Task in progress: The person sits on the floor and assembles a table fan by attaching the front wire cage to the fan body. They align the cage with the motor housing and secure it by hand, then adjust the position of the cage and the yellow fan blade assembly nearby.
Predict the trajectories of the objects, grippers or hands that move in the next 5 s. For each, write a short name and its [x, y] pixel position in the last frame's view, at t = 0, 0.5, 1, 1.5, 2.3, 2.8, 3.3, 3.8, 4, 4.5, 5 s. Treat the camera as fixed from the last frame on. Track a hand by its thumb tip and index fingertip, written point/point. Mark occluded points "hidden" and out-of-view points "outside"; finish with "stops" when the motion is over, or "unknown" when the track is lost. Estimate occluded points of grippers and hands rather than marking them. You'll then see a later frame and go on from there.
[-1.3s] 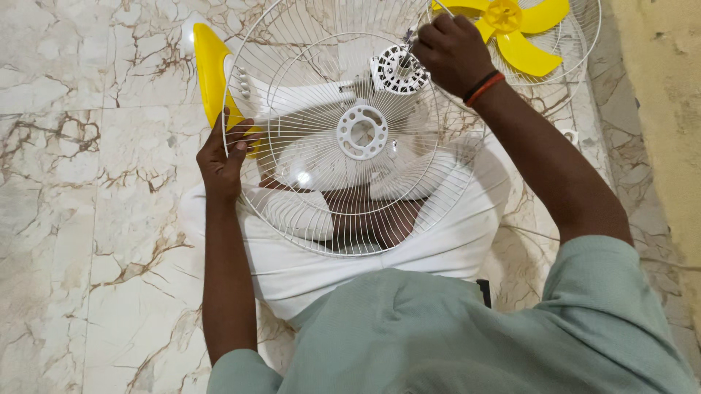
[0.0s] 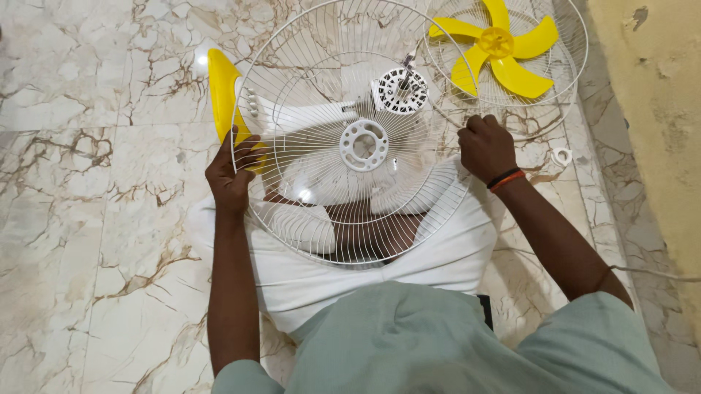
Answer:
small grey cloth: hidden hidden hidden [312, 112] [248, 126] [267, 210] [349, 162] [425, 118] [454, 101] [444, 81] [389, 1]
left hand: [248, 171]/[235, 125] [247, 171]/[228, 128] [249, 166]/[229, 130] [248, 160]/[230, 132] [226, 161]/[236, 132] [235, 163]/[230, 130] [250, 158]/[235, 131] stops
right hand: [465, 141]/[466, 143] [462, 114]/[462, 118] [419, 216]/[419, 216] [315, 119]/[315, 107] [249, 126]/[248, 120] [271, 213]/[263, 210] [400, 246]/[401, 246] [463, 119]/[471, 124] [463, 110]/[464, 112] [445, 79]/[443, 75] [386, 35]/[378, 25]

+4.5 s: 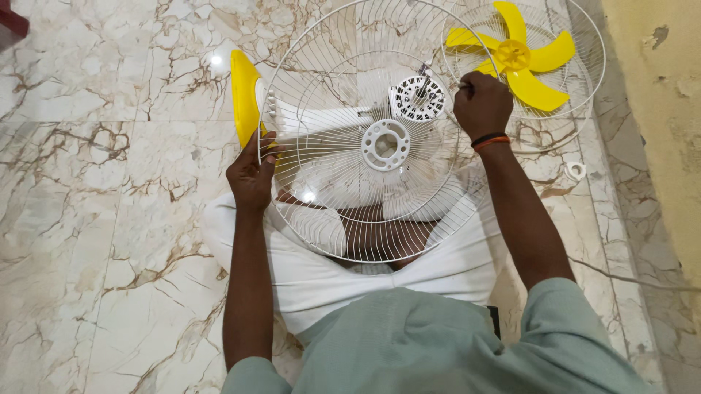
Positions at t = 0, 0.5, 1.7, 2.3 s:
small grey cloth: [464, 86] [418, 7] [362, 8] [481, 48]
right hand: [465, 85]/[464, 80] [412, 39]/[405, 30] [378, 14]/[367, 8] [485, 51]/[488, 55]

